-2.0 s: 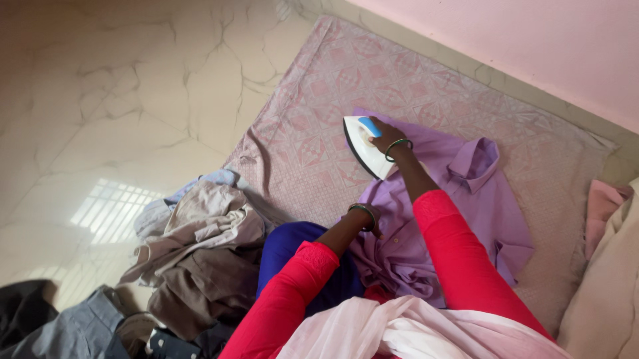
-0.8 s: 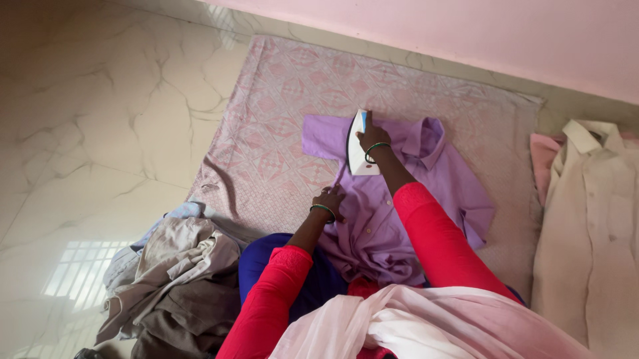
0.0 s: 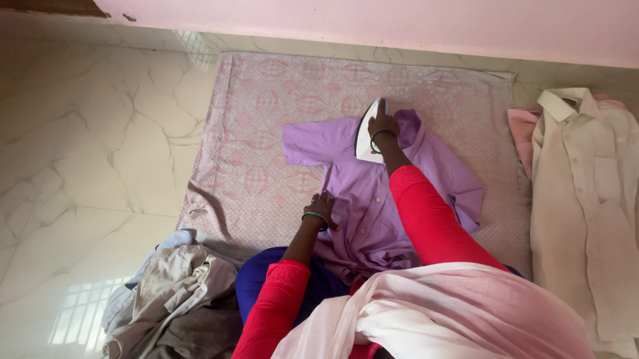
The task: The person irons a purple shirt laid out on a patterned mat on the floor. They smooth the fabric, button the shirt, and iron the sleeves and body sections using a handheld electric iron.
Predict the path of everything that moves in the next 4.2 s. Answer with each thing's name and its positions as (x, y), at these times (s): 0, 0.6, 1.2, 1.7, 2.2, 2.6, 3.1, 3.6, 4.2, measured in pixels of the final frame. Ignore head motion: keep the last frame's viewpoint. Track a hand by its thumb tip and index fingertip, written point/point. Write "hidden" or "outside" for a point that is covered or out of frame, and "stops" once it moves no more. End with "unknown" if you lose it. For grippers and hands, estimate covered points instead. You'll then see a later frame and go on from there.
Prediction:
white and blue electric iron: (371, 132) (367, 163) (591, 132) (496, 125) (488, 133) (493, 125) stops
purple short-sleeved shirt: (374, 189) (372, 196) (372, 195) (372, 195) (372, 195) (372, 195) (361, 203) (354, 147) (346, 159)
left hand: (337, 231)/(332, 197) (333, 230)/(331, 196) (331, 234)/(327, 201) (329, 233)/(326, 201) (330, 233)/(325, 202) (325, 205)/(309, 181) (320, 152)/(303, 120) (281, 65)/(280, 69) (304, 259)/(293, 215)
right hand: (370, 117)/(384, 95) (372, 155)/(385, 144) (594, 152)/(627, 140) (486, 142)/(509, 128) (470, 146)/(496, 136) (463, 171)/(498, 160) (417, 181)/(438, 171) (431, 85)/(437, 86) (388, 239)/(403, 224)

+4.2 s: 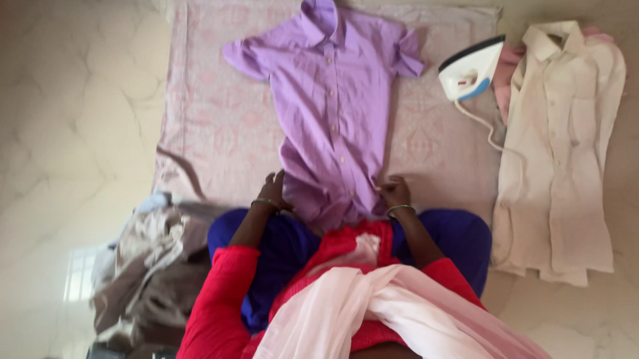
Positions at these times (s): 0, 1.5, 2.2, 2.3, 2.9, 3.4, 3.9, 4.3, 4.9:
purple short-sleeved shirt: (332, 110) (345, 122) (345, 114) (346, 115) (351, 119) (348, 121) (342, 115) (335, 109) (334, 111)
left hand: (292, 205)/(280, 165) (287, 196)/(285, 188) (288, 198)/(283, 189) (284, 196)/(278, 186) (269, 192)/(265, 190) (302, 153)/(289, 154) (279, 144)/(267, 145) (335, 176)/(324, 166) (339, 191)/(329, 161)
right hand: (371, 184)/(386, 171) (384, 231)/(385, 216) (392, 216)/(397, 196) (393, 216)/(398, 198) (401, 227)/(402, 220) (401, 200)/(412, 192) (384, 217)/(392, 213) (379, 215)/(382, 194) (368, 217)/(370, 213)

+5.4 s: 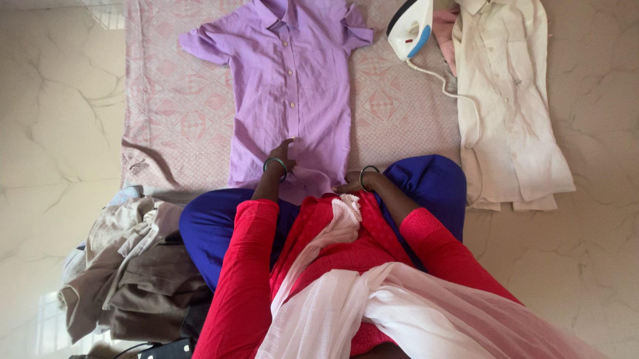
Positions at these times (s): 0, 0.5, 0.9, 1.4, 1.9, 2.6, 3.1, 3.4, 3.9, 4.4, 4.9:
purple short-sleeved shirt: (292, 90) (288, 92) (288, 97) (290, 92) (286, 96) (292, 91) (294, 90) (296, 89) (293, 92) (290, 89) (297, 102)
left hand: (294, 164)/(292, 139) (311, 165)/(309, 133) (308, 176)/(310, 140) (310, 148)/(304, 126) (309, 154)/(303, 131) (308, 166)/(310, 145) (330, 193)/(328, 175) (312, 180)/(313, 177) (292, 158)/(287, 149) (250, 102)/(238, 83) (245, 60)/(227, 45)
right hand: (335, 189)/(351, 190) (351, 87)/(350, 79) (338, 60)/(341, 45) (337, 63)/(340, 49) (334, 96)/(338, 90) (344, 172)/(349, 174) (343, 173)/(349, 177) (358, 177)/(362, 169) (357, 167)/(365, 163) (354, 119)/(374, 96) (349, 126)/(366, 102)

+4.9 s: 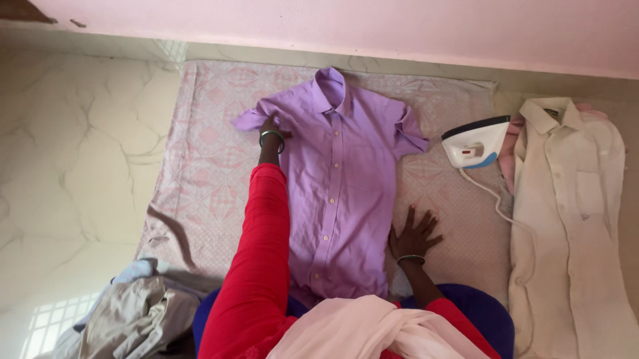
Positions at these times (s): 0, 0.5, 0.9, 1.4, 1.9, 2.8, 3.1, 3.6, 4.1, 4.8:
purple short-sleeved shirt: (336, 182) (320, 162) (317, 165) (321, 171) (314, 171) (336, 160) (342, 176) (327, 187) (336, 179) (334, 184)
left hand: (292, 133)/(276, 115) (275, 116)/(261, 94) (318, 114)/(322, 90) (329, 108)/(318, 83) (334, 117)/(323, 88) (379, 293)/(383, 271) (396, 324)/(394, 300) (378, 305)/(361, 305) (348, 282)/(343, 278) (342, 269)/(326, 261)
right hand: (390, 225)/(414, 205) (383, 201)/(408, 185) (375, 135)/(383, 117) (378, 97)/(380, 78) (382, 120)/(390, 102) (390, 251)/(401, 221) (396, 276)/(411, 271) (374, 300)/(385, 292) (385, 296)/(393, 275) (398, 297)/(391, 272)

